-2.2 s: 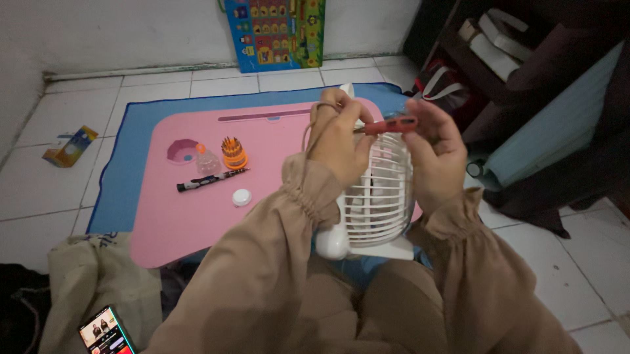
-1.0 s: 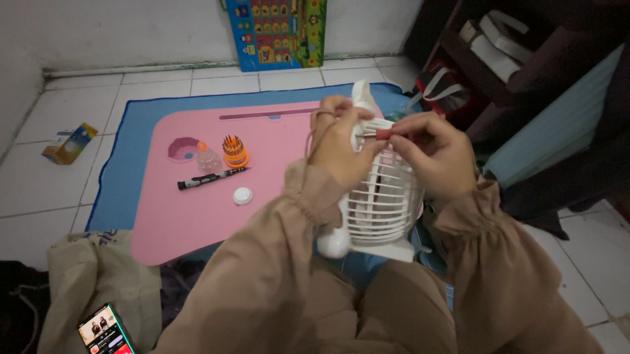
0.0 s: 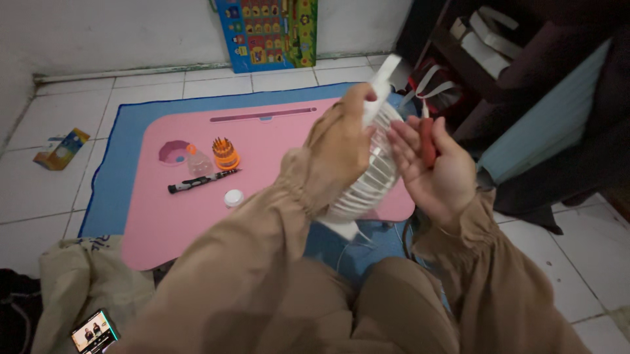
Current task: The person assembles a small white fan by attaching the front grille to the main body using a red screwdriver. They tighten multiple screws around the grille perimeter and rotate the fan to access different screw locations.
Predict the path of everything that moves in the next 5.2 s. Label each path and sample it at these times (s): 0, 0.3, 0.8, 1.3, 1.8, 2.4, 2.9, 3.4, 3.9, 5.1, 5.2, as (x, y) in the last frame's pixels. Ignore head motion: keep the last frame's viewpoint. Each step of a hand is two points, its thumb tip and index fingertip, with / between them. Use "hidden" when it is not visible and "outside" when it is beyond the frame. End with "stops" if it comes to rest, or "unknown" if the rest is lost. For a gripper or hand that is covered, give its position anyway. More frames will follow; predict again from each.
white and purple bear-shaped fan: (360, 157) (334, 130) (340, 138) (338, 138) (357, 144) (345, 144) (345, 146) (345, 145) (347, 143) stops
red-handled screwdriver: (427, 138) (403, 155) (391, 199) (399, 181) (388, 102) (334, 115) (334, 122) (331, 122) (331, 114) (315, 110) (315, 109)
left hand: (369, 130)/(366, 97) (380, 140)/(386, 106) (369, 197)/(405, 172) (356, 170)/(375, 142) (337, 117)/(327, 89) (306, 116)/(301, 90) (310, 118)/(301, 92) (310, 118)/(301, 91) (313, 115)/(302, 88) (304, 124)/(310, 94) (301, 122)/(310, 102)
right hand: (444, 120)/(412, 121) (416, 140)/(390, 132) (396, 190)/(387, 179) (414, 164)/(394, 156) (393, 112)/(386, 87) (335, 125)/(338, 105) (335, 134)/(337, 114) (330, 138)/(328, 116) (341, 118)/(334, 100) (334, 119)/(324, 107) (335, 128)/(329, 113)

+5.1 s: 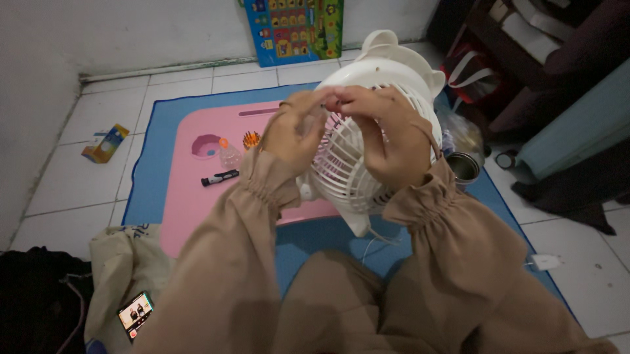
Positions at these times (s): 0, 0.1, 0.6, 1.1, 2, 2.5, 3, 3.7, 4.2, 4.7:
red-handled screwdriver: (335, 103) (335, 102) (342, 106) (345, 107) (342, 111) (345, 108) (350, 117) (348, 123) (341, 123) (351, 126)
left hand: (323, 118)/(330, 88) (321, 116)/(330, 96) (321, 120)/(321, 92) (323, 119)/(324, 100) (324, 123)/(333, 103) (323, 121)/(330, 98) (323, 122)/(330, 98) (333, 127)/(332, 111) (322, 128)/(311, 89) (329, 126)/(317, 90)
right hand: (354, 112)/(344, 100) (355, 122)/(349, 105) (355, 115)/(351, 93) (360, 116)/(368, 104) (359, 121)/(370, 110) (356, 121)/(364, 104) (373, 135)/(369, 111) (360, 150)/(365, 117) (366, 140)/(355, 135) (365, 146)/(366, 126)

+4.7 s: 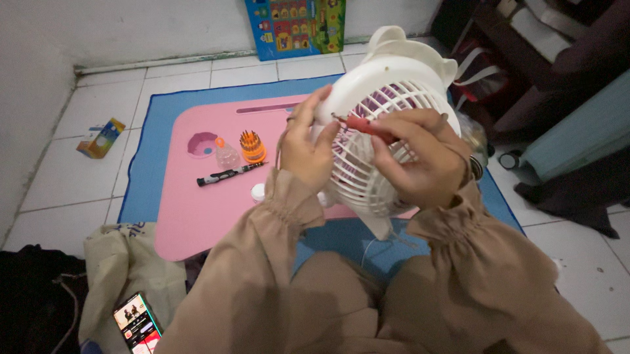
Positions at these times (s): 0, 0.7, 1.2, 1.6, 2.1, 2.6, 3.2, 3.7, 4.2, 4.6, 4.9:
white and purple bear-shaped fan: (386, 134) (386, 133) (385, 132) (382, 130) (374, 140) (369, 146) (328, 129) (349, 136) (354, 121) stops
red-handled screwdriver: (362, 125) (362, 125) (366, 122) (373, 109) (408, 123) (416, 122) (403, 132) (419, 158) (402, 184) (413, 183) (401, 172)
left hand: (337, 124)/(326, 87) (338, 124)/(328, 86) (340, 125)/(332, 85) (351, 115)/(341, 78) (374, 115)/(380, 79) (388, 124)/(398, 116) (373, 131)/(394, 110) (383, 127)/(388, 92) (391, 173)/(416, 137) (389, 178)/(392, 141) (392, 164)/(392, 139)
right hand: (376, 146)/(379, 125) (371, 143)/(375, 123) (373, 137)/(380, 107) (386, 117)/(387, 99) (412, 136)/(415, 116) (417, 127)/(416, 116) (415, 131)/(408, 117) (419, 141)/(415, 139) (408, 168)/(398, 165) (416, 166)/(413, 171) (405, 160)/(400, 167)

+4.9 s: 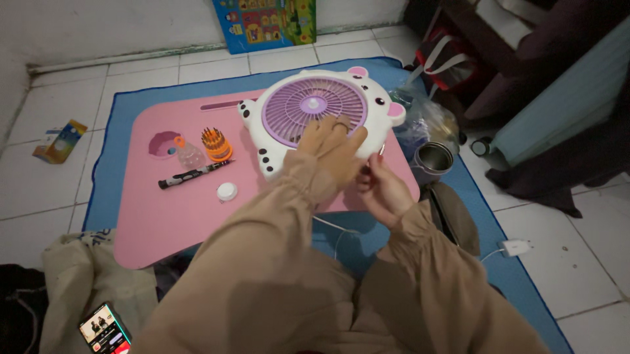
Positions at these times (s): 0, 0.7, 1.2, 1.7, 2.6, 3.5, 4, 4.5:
white and purple bear-shaped fan: (317, 118) (312, 119) (323, 138) (314, 132) (338, 128) stops
red-handled screwdriver: (373, 167) (380, 152) (375, 150) (367, 130) (307, 115) (314, 112) stops
left hand: (359, 160)/(358, 135) (368, 155)/(339, 120) (343, 138)/(315, 124) (325, 126)/(317, 91) (273, 97)/(272, 63) (281, 98)/(276, 61) (283, 97)/(278, 61) (288, 97)/(281, 59)
right hand: (376, 154)/(372, 162) (364, 155)/(365, 145) (353, 154)/(352, 136) (378, 117)/(358, 103) (307, 133)/(302, 102) (315, 133)/(317, 105) (316, 129)/(317, 102) (315, 132)/(312, 104)

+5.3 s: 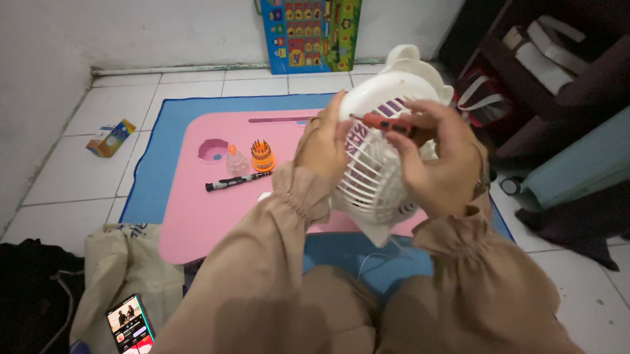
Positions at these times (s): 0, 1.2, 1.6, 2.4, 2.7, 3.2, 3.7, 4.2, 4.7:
white and purple bear-shaped fan: (384, 148) (383, 144) (383, 145) (386, 146) (394, 152) stops
red-handled screwdriver: (384, 123) (383, 126) (381, 126) (389, 127) (395, 127) (403, 130) (409, 135) (407, 129) (408, 124)
left hand: (344, 125)/(340, 91) (359, 127)/(351, 89) (356, 132)/(353, 90) (375, 132)/(385, 104) (381, 130)/(390, 119) (378, 132)/(384, 106) (378, 129)/(383, 119) (376, 129)/(382, 105) (377, 125)/(393, 103)
right hand: (396, 139)/(409, 111) (397, 136)/(411, 120) (402, 140)/(394, 120) (402, 141)/(402, 123) (413, 138)/(395, 119) (417, 134)/(418, 123) (402, 138)/(415, 119) (404, 136)/(404, 117) (411, 134)/(410, 115)

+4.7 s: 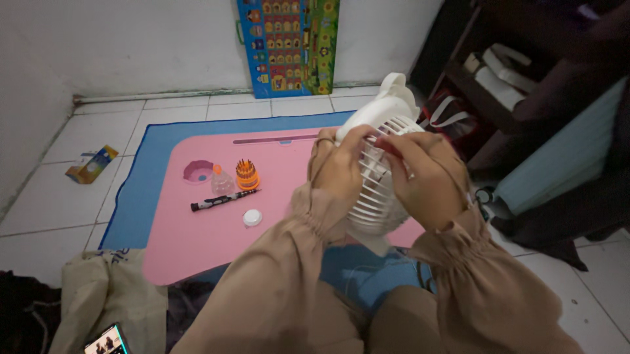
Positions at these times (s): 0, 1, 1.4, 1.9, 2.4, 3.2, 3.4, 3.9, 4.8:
white and purple bear-shaped fan: (378, 167) (351, 157) (355, 157) (376, 161) (371, 150) (353, 140) (358, 140) (366, 145) (385, 174)
red-handled screwdriver: (386, 145) (390, 205) (397, 212) (405, 185) (380, 157) (342, 157) (332, 156) (343, 172) (370, 159)
left hand: (358, 146)/(371, 126) (376, 196)/(389, 180) (376, 203)/(394, 180) (380, 168)/(374, 137) (341, 161)/(332, 129) (300, 149)/(304, 107) (303, 156)/(303, 117) (316, 188)/(315, 146) (331, 184)/(329, 131)
right hand: (389, 153)/(387, 136) (399, 189)/(388, 187) (402, 197)/(390, 194) (408, 175)/(393, 162) (370, 164)/(370, 140) (340, 163)/(338, 150) (332, 163)/(332, 151) (347, 176)/(350, 166) (377, 171)/(382, 153)

